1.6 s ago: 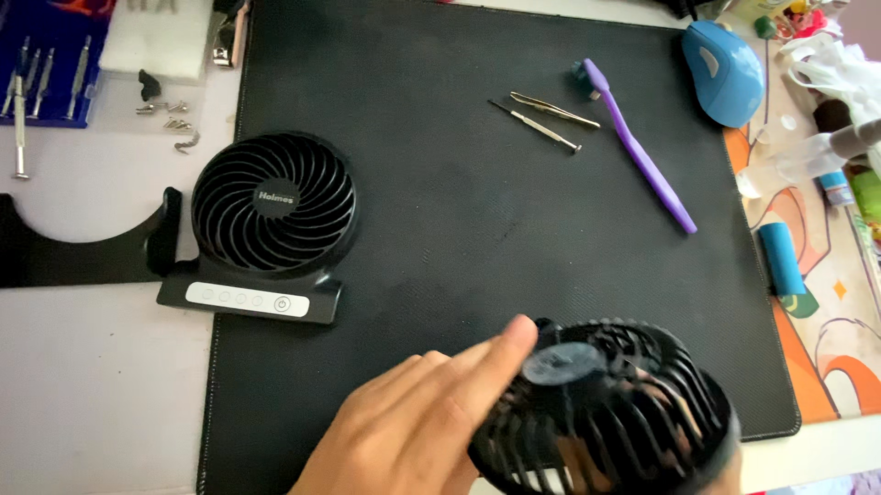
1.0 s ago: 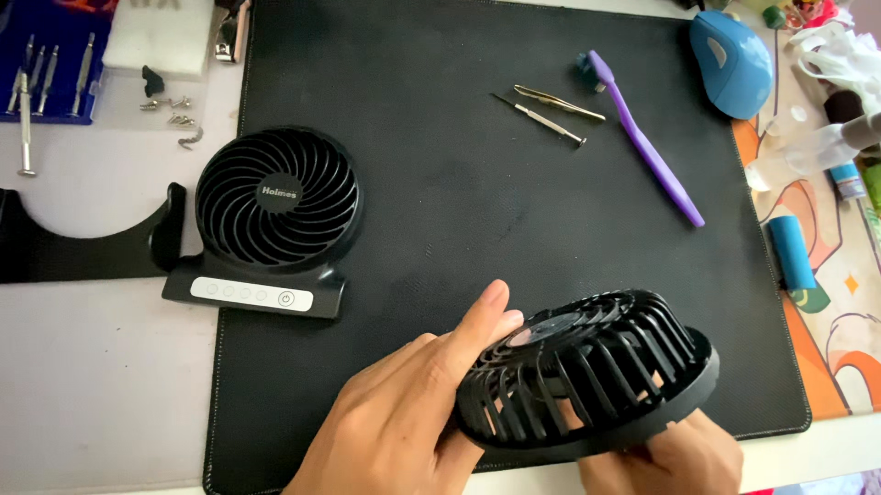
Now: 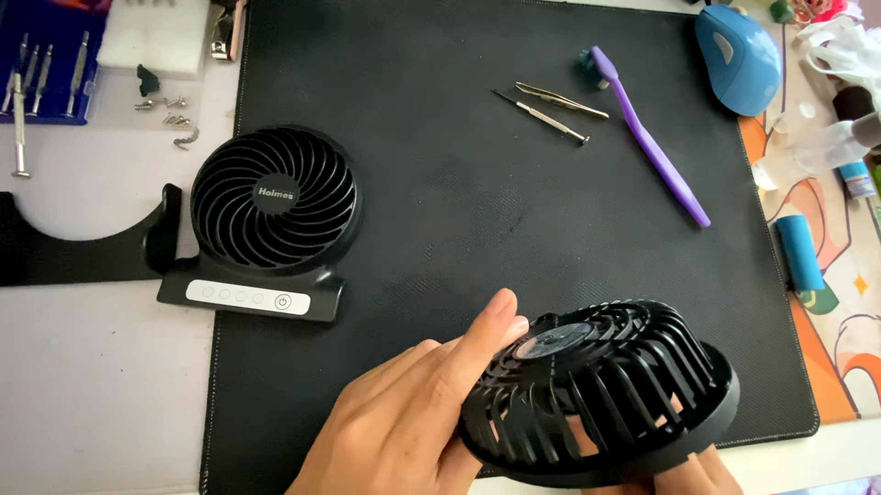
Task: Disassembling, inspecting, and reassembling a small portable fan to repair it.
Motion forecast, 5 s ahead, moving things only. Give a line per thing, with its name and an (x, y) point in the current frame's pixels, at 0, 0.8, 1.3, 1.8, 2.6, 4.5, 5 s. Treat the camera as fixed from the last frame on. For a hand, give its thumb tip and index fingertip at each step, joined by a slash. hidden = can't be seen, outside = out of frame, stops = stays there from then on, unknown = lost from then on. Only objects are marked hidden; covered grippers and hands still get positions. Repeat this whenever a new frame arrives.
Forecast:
black fan body with blades and circuit board: (597, 393) (564, 347) (504, 294) (504, 290) (501, 287) (586, 411) (585, 420)
left hand: (496, 373)/(499, 304) (478, 403)/(475, 272) (480, 361)/(432, 233) (484, 358)/(434, 228) (482, 357)/(432, 229) (487, 393)/(484, 315) (438, 401)/(485, 322)

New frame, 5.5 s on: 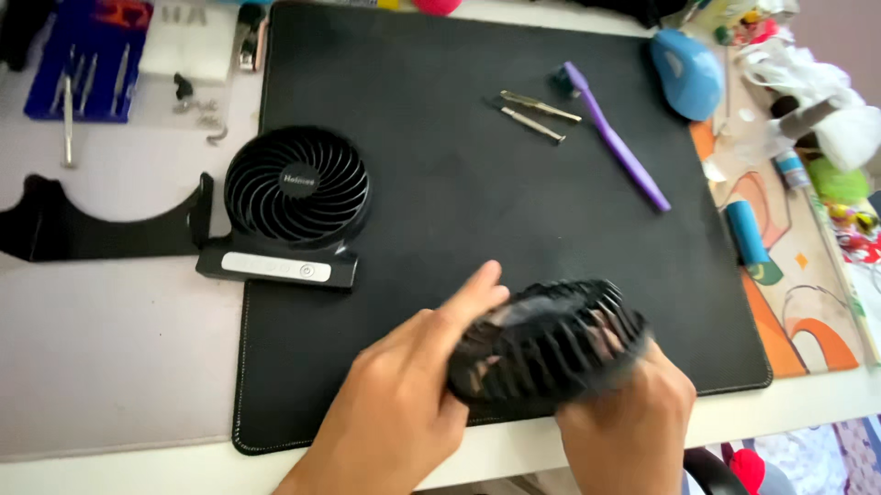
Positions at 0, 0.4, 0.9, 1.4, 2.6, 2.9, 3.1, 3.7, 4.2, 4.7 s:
black fan body with blades and circuit board: (546, 344) (466, 259) (475, 254) (477, 259) (467, 236) (468, 231) (466, 231) (467, 236) stops
left hand: (445, 374)/(492, 277) (468, 324)/(445, 240) (479, 304)/(469, 229) (479, 306)/(462, 221) (499, 295)/(509, 296) (516, 285)/(502, 298) (518, 283)/(501, 303) (512, 291)/(504, 313) (512, 282)/(484, 273) (512, 310)/(499, 292)

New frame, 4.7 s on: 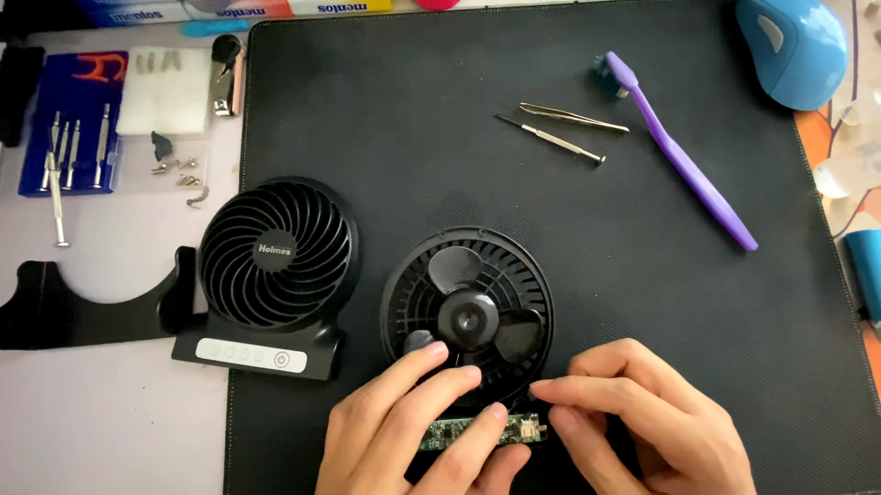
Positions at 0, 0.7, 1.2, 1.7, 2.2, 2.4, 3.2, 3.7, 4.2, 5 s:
black fan body with blades and circuit board: (468, 327) (469, 329) (470, 334) (471, 329) (473, 329) (475, 331) (468, 333) (497, 343) (391, 353) (384, 370)
small silver screwdriver with black tip: (556, 140) (556, 140) (556, 140) (556, 140) (556, 140) (556, 140) (556, 140) (556, 140) (556, 140) (610, 187)
left hand: (523, 435)/(506, 410) (517, 429)/(517, 409) (531, 450)/(508, 420) (518, 438)/(510, 415) (527, 423)/(516, 419) (517, 433)/(517, 415) (528, 447)/(346, 295) (507, 440)/(414, 299) (442, 439)/(416, 334) (399, 464)/(370, 327)
right hand: (551, 402)/(535, 395) (558, 405)/(542, 417) (562, 407)/(549, 420) (581, 403)/(557, 422) (585, 417)/(561, 419) (589, 418)/(553, 415) (575, 429)/(523, 401) (606, 456)/(539, 455) (622, 204)/(605, 196) (545, 244)/(544, 245)

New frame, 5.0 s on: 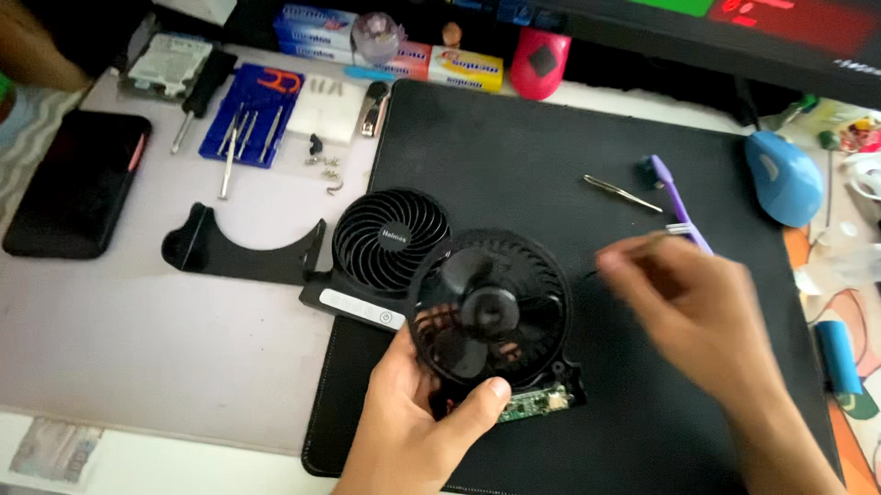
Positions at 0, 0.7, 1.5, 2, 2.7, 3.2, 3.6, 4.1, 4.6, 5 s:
black fan body with blades and circuit board: (491, 322) (487, 306) (483, 306) (482, 307) (484, 307) (484, 308) (490, 308) (489, 308) (481, 309) (475, 308)
small silver screwdriver with black tip: (647, 243) (625, 342) (614, 352) (614, 353) (655, 332) (643, 350) (626, 362) (607, 382) (601, 382) (606, 391)
left hand: (503, 380)/(476, 296) (481, 357)/(486, 303) (478, 361)/(483, 312) (477, 360)/(479, 304) (482, 361)/(475, 295) (484, 361)/(474, 296) (490, 364)/(472, 288) (490, 365)/(472, 295) (487, 361)/(453, 288) (487, 360)/(448, 284)
right hand: (605, 267)/(600, 270) (577, 344)/(551, 363) (565, 345)/(542, 362) (563, 348)/(540, 360) (607, 323)/(589, 347) (588, 339)/(574, 350) (577, 351)/(566, 358) (556, 361)/(554, 363) (549, 357)/(547, 348) (555, 353)/(557, 342)

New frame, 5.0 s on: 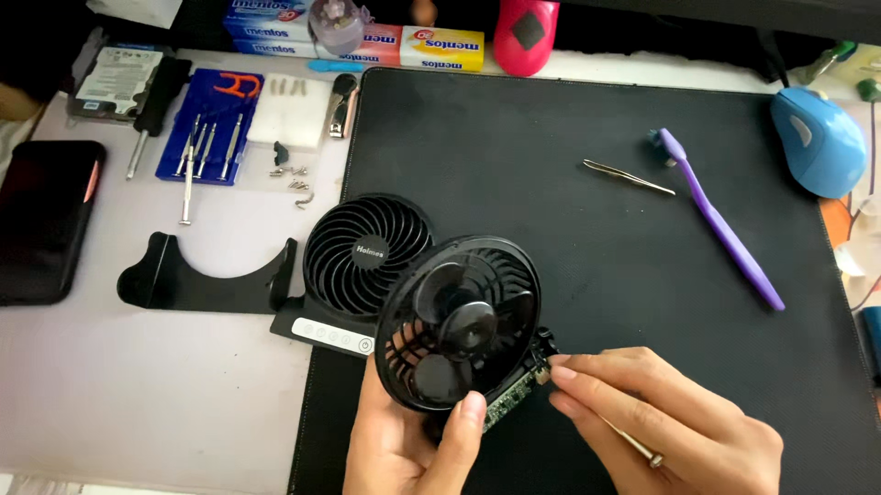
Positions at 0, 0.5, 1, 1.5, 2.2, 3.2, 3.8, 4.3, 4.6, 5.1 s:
black fan body with blades and circuit board: (461, 334) (458, 331) (458, 331) (458, 330) (454, 328) (489, 356) (534, 382) (526, 434) (496, 409) outside
small silver screwdriver with black tip: (617, 429) (627, 412) (633, 400) (625, 419) (686, 395) (560, 377) (649, 273) (635, 275) (651, 277) (651, 277)
blue cylindrical battery: (874, 338) (874, 338) (874, 338) (874, 338) (874, 338) (874, 338) (874, 338) (874, 338) (874, 338) outside
left hand: (476, 397)/(431, 307) (474, 393)/(430, 304) (473, 393)/(427, 302) (474, 393)/(427, 304) (472, 393)/(425, 305) (490, 414)/(455, 341) (518, 438)/(513, 349) (504, 492)/(500, 398) (471, 458)/(482, 356) outside/(532, 448)
right hand: (552, 391)/(554, 379) (563, 379)/(565, 379) (574, 372)/(579, 378) (561, 381)/(560, 384) (640, 355)/(603, 374) (545, 377)/(542, 372) (652, 288)/(648, 263) (661, 304)/(658, 290) (712, 298)/(710, 284) outside

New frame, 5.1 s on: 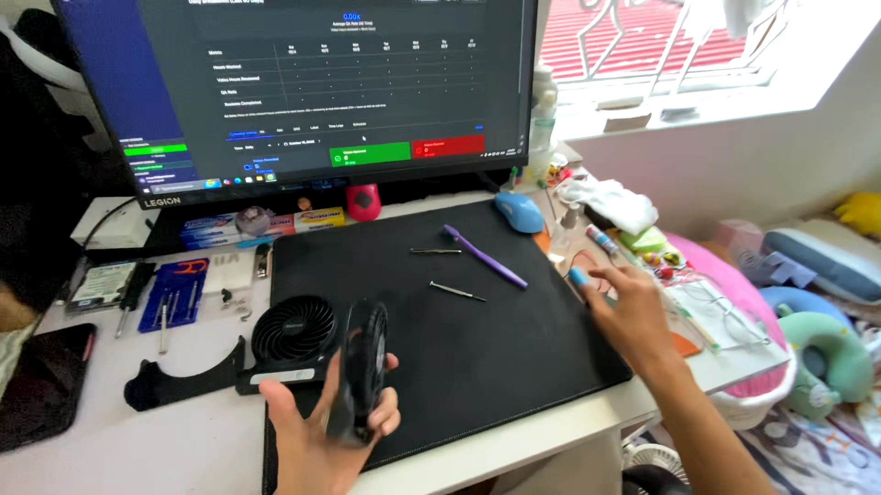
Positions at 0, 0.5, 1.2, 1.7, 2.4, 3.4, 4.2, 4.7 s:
black fan body with blades and circuit board: (359, 371) (382, 358) (339, 309) (371, 341) (376, 342) (365, 341) (374, 344) (375, 341)
blue cylindrical battery: (581, 282) (572, 285) (495, 326) (441, 380) (408, 417) (479, 350) (469, 387) (474, 368)
left hand: (263, 378)/(377, 343) (311, 359)/(421, 325) (288, 310)/(365, 282) (346, 337)/(391, 319) (342, 341)/(414, 322) (324, 340)/(398, 313) (342, 343)/(399, 316) (330, 334)/(415, 321)
right hand: (580, 286)/(584, 272) (582, 289)/(571, 258) (493, 291)/(464, 284) (421, 363)/(441, 337) (391, 404)/(388, 372) (476, 320)/(447, 319) (419, 370)/(451, 352) (450, 365)/(469, 328)

